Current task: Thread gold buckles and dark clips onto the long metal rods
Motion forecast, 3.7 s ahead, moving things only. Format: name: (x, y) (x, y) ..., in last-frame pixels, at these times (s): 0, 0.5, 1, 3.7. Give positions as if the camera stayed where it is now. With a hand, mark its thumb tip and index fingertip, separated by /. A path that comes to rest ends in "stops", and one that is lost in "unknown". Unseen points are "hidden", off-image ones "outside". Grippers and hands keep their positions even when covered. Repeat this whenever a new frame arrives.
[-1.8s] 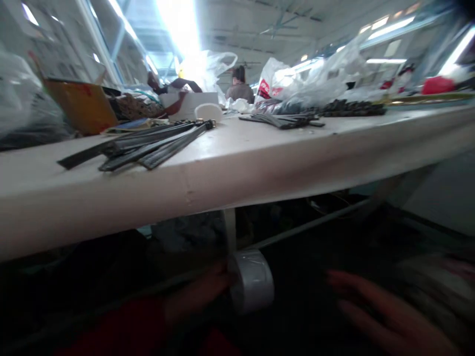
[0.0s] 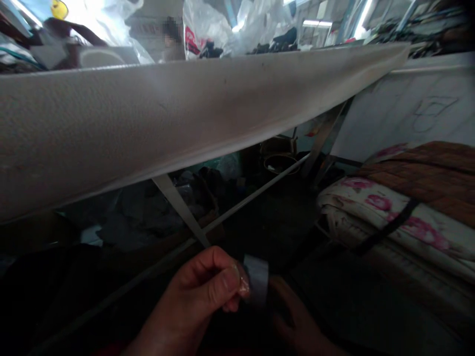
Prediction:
roll of clear tape: (256, 280) (270, 318) (268, 328) (295, 293)
left hand: (240, 275)/(237, 297) (229, 263)/(221, 291) (153, 270)/(141, 281) (187, 288)/(192, 282)
right hand: (272, 307)/(264, 279) (270, 300)/(259, 277) outside/(264, 309) (295, 277)/(303, 281)

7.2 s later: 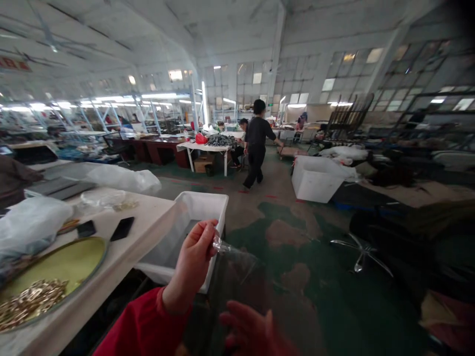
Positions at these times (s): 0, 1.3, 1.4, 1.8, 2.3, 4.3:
strip of clear tape: (236, 257) (249, 133) (249, 131) (250, 126) (251, 121) (247, 119)
left hand: (214, 225)/(217, 225) (243, 129)/(242, 130) (244, 127)/(243, 129) (246, 123)/(245, 124) (248, 118)/(247, 119) (248, 119)/(248, 120)
right hand: (259, 308)/(231, 310) (257, 136)/(256, 137) (256, 134)/(256, 135) (255, 129)/(254, 130) (255, 124)/(253, 125) (249, 119)/(249, 119)

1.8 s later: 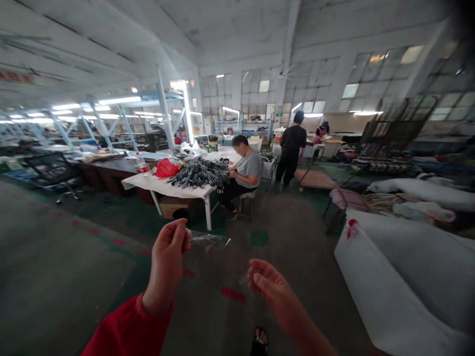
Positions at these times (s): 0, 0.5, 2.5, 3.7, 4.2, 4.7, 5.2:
strip of clear tape: (219, 244) (242, 168) (241, 146) (235, 147) (236, 150) (238, 150) (242, 152)
left hand: (185, 227)/(185, 225) (230, 159)/(227, 162) (241, 146)/(242, 147) (237, 149)/(236, 150) (238, 152)/(237, 152) (237, 148)/(237, 151) (242, 151)/(241, 153)
right hand: (256, 276)/(253, 266) (258, 178)/(252, 179) (246, 145)/(245, 145) (237, 146)/(238, 149) (239, 149)/(240, 151) (241, 149)/(240, 151) (243, 150)/(244, 153)

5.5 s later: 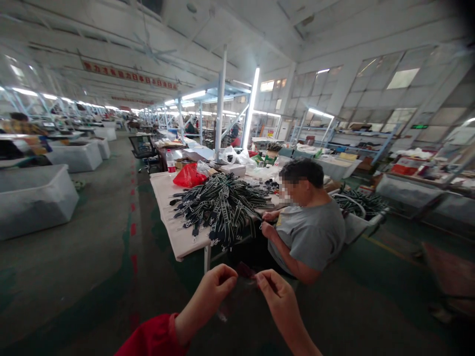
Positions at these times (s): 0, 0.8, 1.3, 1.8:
strip of clear tape: (244, 276) (237, 196) (239, 201) (244, 204)
left hand: (235, 278)/(237, 278) (233, 196)/(231, 200) (232, 191)/(230, 196) (239, 195)/(237, 200)

